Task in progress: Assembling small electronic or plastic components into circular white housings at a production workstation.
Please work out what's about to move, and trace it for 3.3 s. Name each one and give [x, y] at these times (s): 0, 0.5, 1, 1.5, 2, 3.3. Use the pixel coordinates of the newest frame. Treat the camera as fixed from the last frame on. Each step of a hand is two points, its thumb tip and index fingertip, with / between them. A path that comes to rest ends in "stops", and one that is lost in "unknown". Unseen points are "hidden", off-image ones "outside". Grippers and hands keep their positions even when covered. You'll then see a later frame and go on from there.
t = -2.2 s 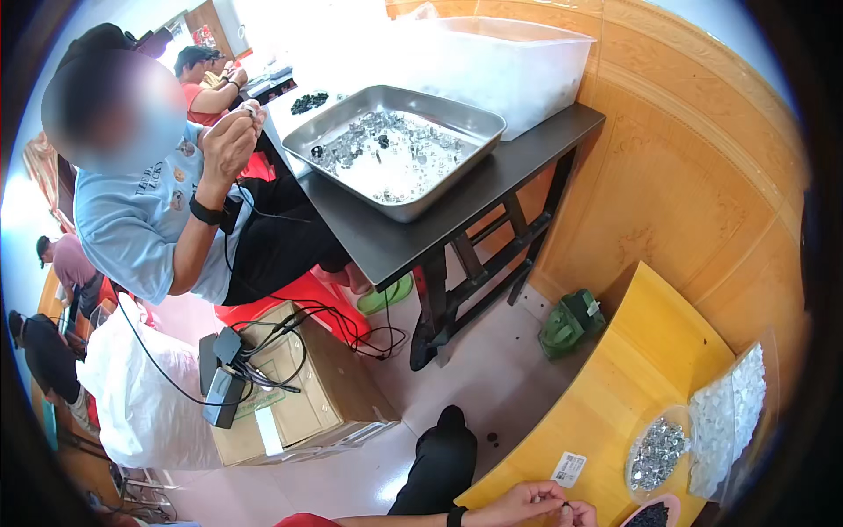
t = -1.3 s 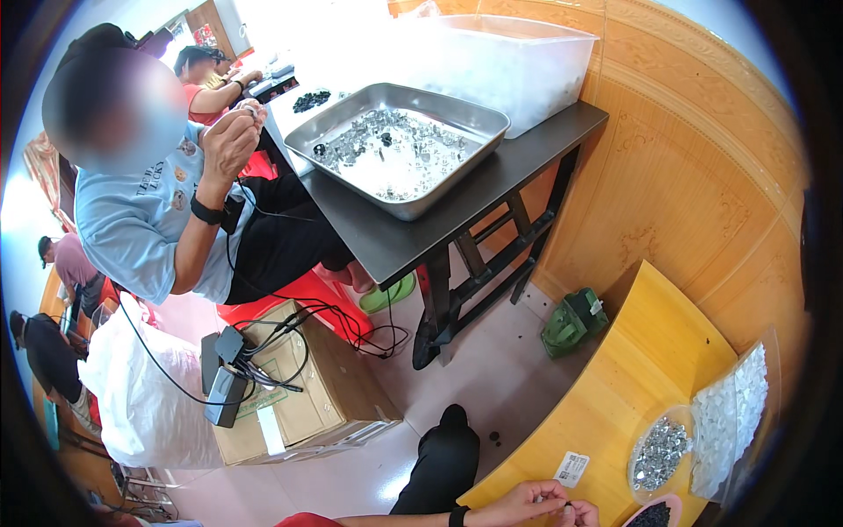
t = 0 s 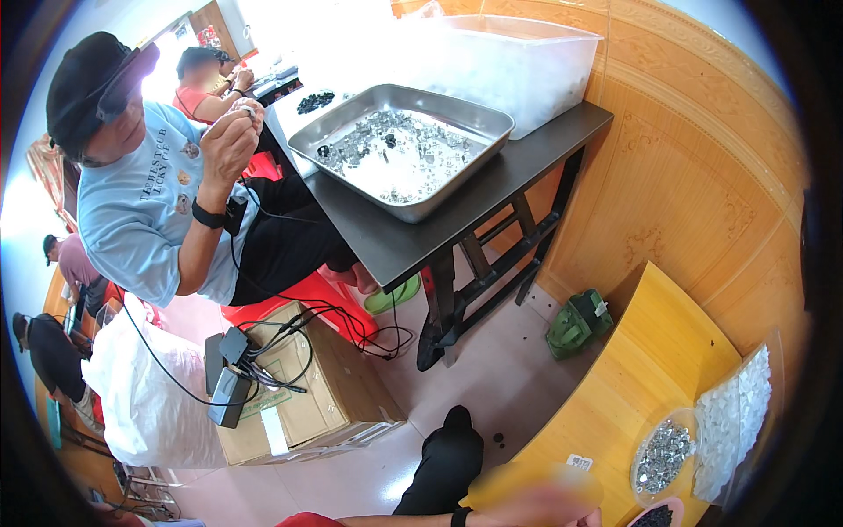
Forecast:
left hand: [567, 503]/[569, 503] [567, 502]/[568, 503] [567, 502]/[568, 503] [567, 504]/[568, 505] [569, 502]/[573, 501] outside
right hand: [573, 511]/[571, 508] [574, 510]/[571, 508] [574, 510]/[571, 508] [572, 512]/[569, 510] [573, 511]/[572, 506] outside

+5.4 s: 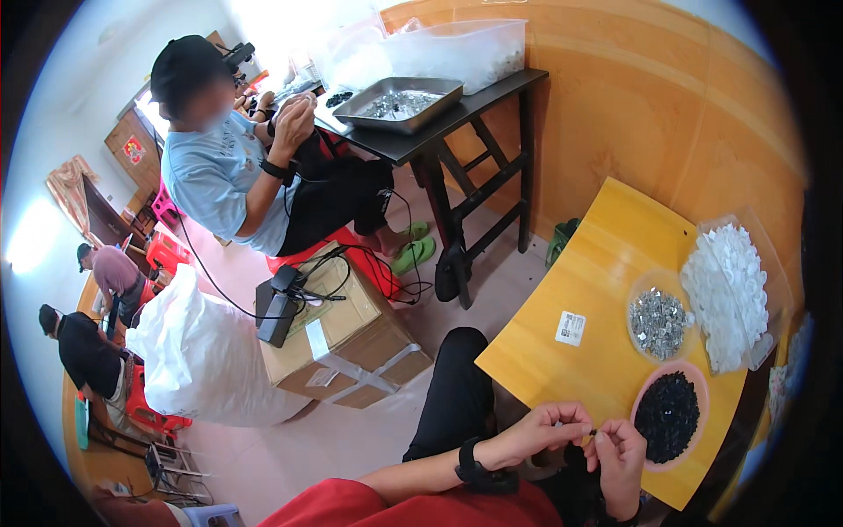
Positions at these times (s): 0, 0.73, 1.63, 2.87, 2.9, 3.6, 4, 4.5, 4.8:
small black plastic switch piece: [593, 432] [592, 420] [582, 434] [588, 426] [589, 425] [588, 422] [582, 418] [588, 420] [601, 419]
left hand: [586, 426]/[589, 430] [586, 423]/[587, 420] [577, 428]/[580, 432] [581, 420]/[578, 429] [582, 421]/[579, 429] [579, 415]/[582, 420] [577, 412]/[582, 415] [579, 415]/[581, 417] [575, 398]/[587, 395]

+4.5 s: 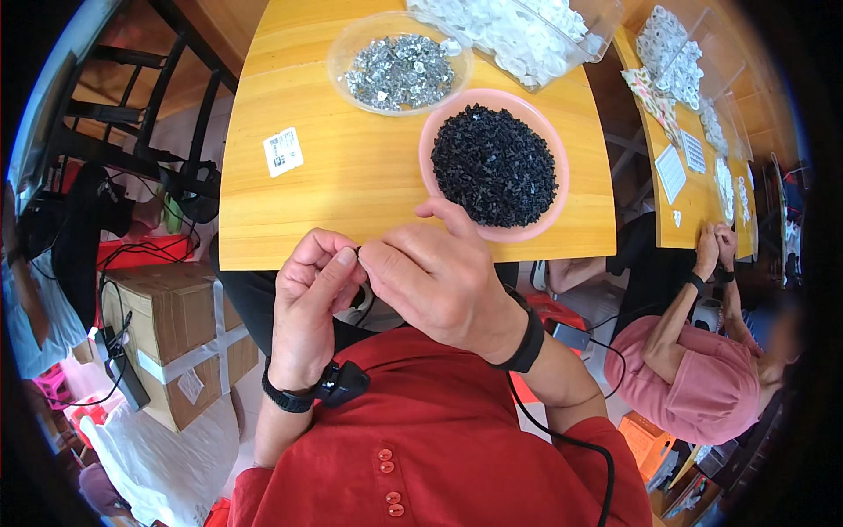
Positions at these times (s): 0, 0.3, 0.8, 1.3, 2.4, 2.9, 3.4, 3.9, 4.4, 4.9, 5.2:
small black plastic switch piece: [358, 250] [379, 236] [371, 237] [369, 232] [364, 237] [359, 239] [353, 239] [356, 233] [360, 227] [363, 232] [357, 226]
round white plastic housing: [338, 269] [341, 256] [362, 234] [364, 236] [366, 236] [362, 237] [357, 236] [361, 234] [366, 230] [368, 233] [361, 231]
left hand: [345, 251]/[350, 252] [323, 234]/[345, 216] [355, 240]/[360, 202] [361, 253]/[341, 195] [365, 260]/[351, 225] [359, 264]/[346, 229] [352, 264]/[340, 229] [359, 262]/[347, 225] [355, 252]/[347, 221] [355, 258]/[346, 226] [347, 254]/[337, 223]
right hand: [381, 272]/[380, 256] [397, 252]/[402, 237] [381, 247]/[381, 239] [385, 249]/[395, 237] [374, 255]/[389, 242] [372, 254]/[382, 239] [367, 241]/[375, 234] [373, 247]/[384, 230] [375, 247]/[381, 213] [375, 241]/[385, 218] [376, 237]/[385, 216]

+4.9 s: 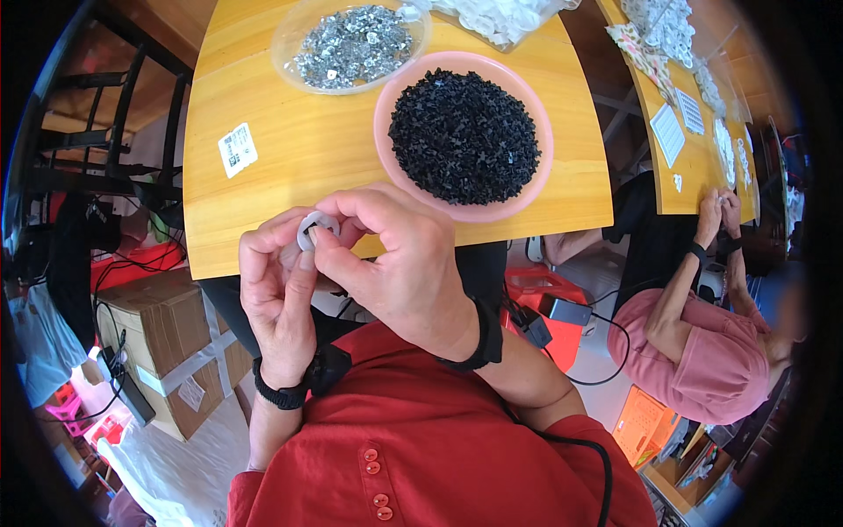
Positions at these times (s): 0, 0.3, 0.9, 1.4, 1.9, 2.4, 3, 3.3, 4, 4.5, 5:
small black plastic switch piece: [311, 229] [305, 223] [296, 218] [293, 223] [289, 227] [296, 229] [297, 228] [298, 225] hidden hidden hidden
round white plastic housing: [317, 231] [310, 229] [300, 221] [308, 235] [298, 232] [303, 233] [300, 236] stops
left hand: [309, 259]/[294, 225] [301, 254]/[286, 222] [302, 252]/[269, 214] [320, 259]/[298, 220] [287, 256]/[278, 208] [290, 256]/[286, 227] [283, 251]/[282, 221] [285, 246]/[284, 216] [281, 234]/[280, 221] [286, 231]/[286, 222] [289, 235]/[287, 226]
right hand: [324, 239]/[331, 212] [325, 234]/[332, 210] [308, 247]/[318, 220] [319, 252]/[323, 229] [321, 259]/[324, 228] [311, 240]/[316, 215] [315, 240]/[317, 217] [320, 234]/[320, 214] [304, 234]/[306, 224] stops

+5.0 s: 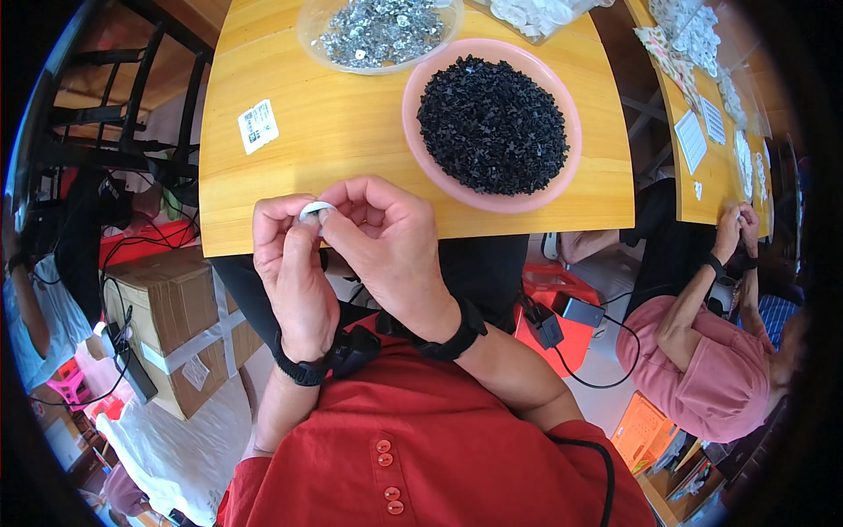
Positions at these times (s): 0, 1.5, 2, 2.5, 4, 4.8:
small black plastic switch piece: hidden [328, 195] [314, 206] hidden hidden [291, 190]
round white plastic housing: [316, 213] [328, 203] [313, 209] [311, 217] [311, 231] [297, 193]
left hand: [309, 215]/[307, 205] [319, 217]/[310, 200] [308, 218]/[300, 197] [308, 215]/[300, 215] [310, 235]/[303, 226] [280, 207]/[290, 174]
right hand: [325, 216]/[326, 208] [341, 202]/[342, 188] [342, 213]/[337, 197] [338, 219]/[334, 204] [318, 238]/[322, 226] [308, 189]/[303, 174]

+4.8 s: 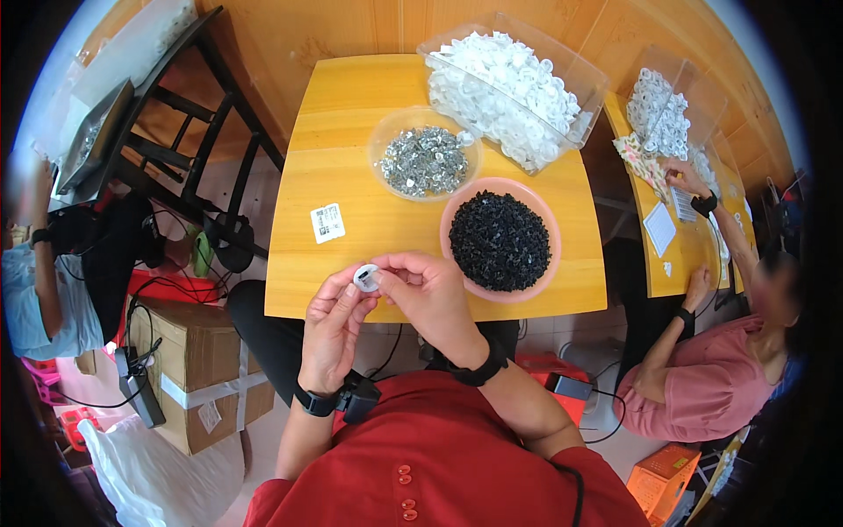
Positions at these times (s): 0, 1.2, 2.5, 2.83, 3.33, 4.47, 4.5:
small black plastic switch piece: [364, 275] [362, 272] hidden [322, 285] hidden hidden hidden
round white plastic housing: [367, 278] [367, 274] [375, 280] [348, 277] [225, 284] [316, 286] [316, 286]
clear plastic bowl with a few white housings: hidden hidden [115, 283] [115, 283] [165, 299] [312, 230] [312, 230]
left hand: [353, 286]/[361, 264] [352, 281]/[359, 266] [364, 294]/[355, 275] [305, 336]/[275, 315] [240, 354]/[235, 345] [394, 313]/[391, 284] [410, 309]/[412, 280]
right hand: [379, 276]/[375, 266] [373, 275]/[377, 258] [377, 277]/[369, 259] [336, 275]/[328, 270] [220, 280]/[218, 269] outside outside

